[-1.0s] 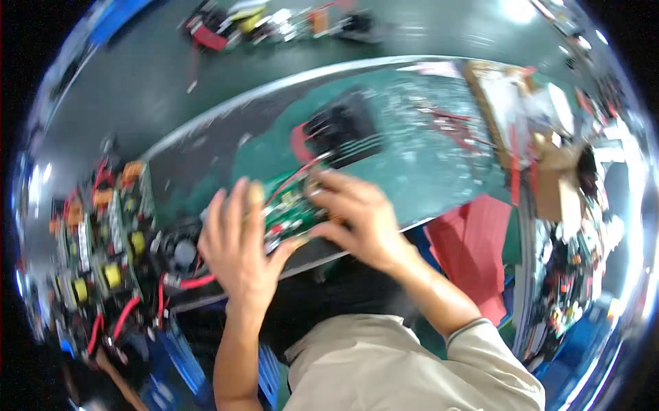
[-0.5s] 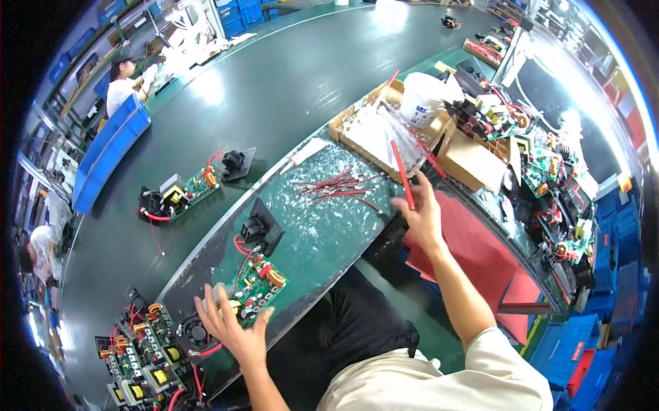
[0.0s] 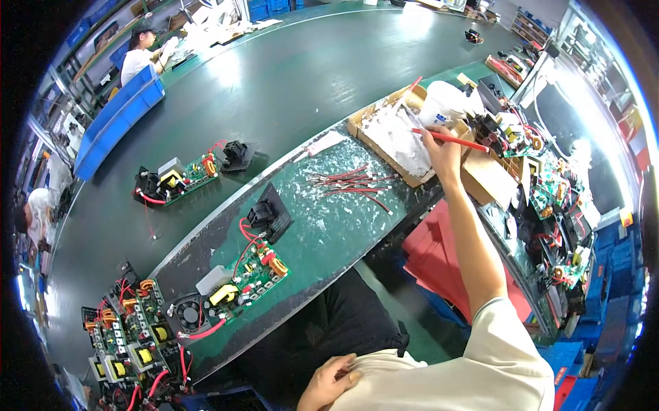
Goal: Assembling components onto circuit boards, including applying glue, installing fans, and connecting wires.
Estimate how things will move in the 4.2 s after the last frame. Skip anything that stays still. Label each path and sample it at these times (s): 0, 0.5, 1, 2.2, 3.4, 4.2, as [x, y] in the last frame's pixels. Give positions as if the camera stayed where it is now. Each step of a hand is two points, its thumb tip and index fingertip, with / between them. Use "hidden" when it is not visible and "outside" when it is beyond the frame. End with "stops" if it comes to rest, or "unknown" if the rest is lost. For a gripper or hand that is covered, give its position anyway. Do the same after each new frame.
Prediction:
green circuit board assembly with fan and black socket panel: [245, 281] [245, 281] [245, 281] [254, 268] stops
long red-handled brush: [445, 138] [444, 148] [434, 152] [311, 300] [282, 307] [301, 302]
left hand: [360, 375]/[353, 357] [318, 346]/[315, 328] [354, 367]/[352, 347] [271, 298]/[228, 276] stops
right hand: [423, 132]/[425, 131] [424, 140]/[424, 140] [417, 147]/[415, 139] [315, 273]/[304, 262] [280, 287]/[272, 283] [298, 280]/[288, 275]

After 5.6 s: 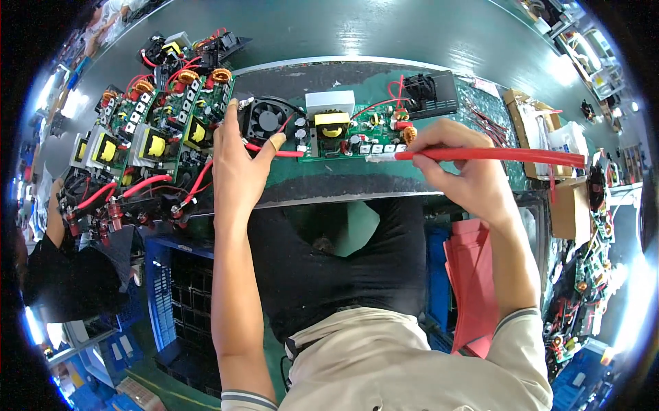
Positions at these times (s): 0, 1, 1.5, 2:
green circuit board assembly with fan and black socket panel: [350, 135] outside outside outside
long red-handled brush: [482, 154] [525, 181] [544, 170] [529, 169]
left hand: [279, 137]/[232, 101] outside [155, 56]/[151, 52] unknown
right hand: [425, 163]/[418, 154] [510, 166]/[510, 160] [546, 172]/[542, 165] [531, 166]/[535, 153]

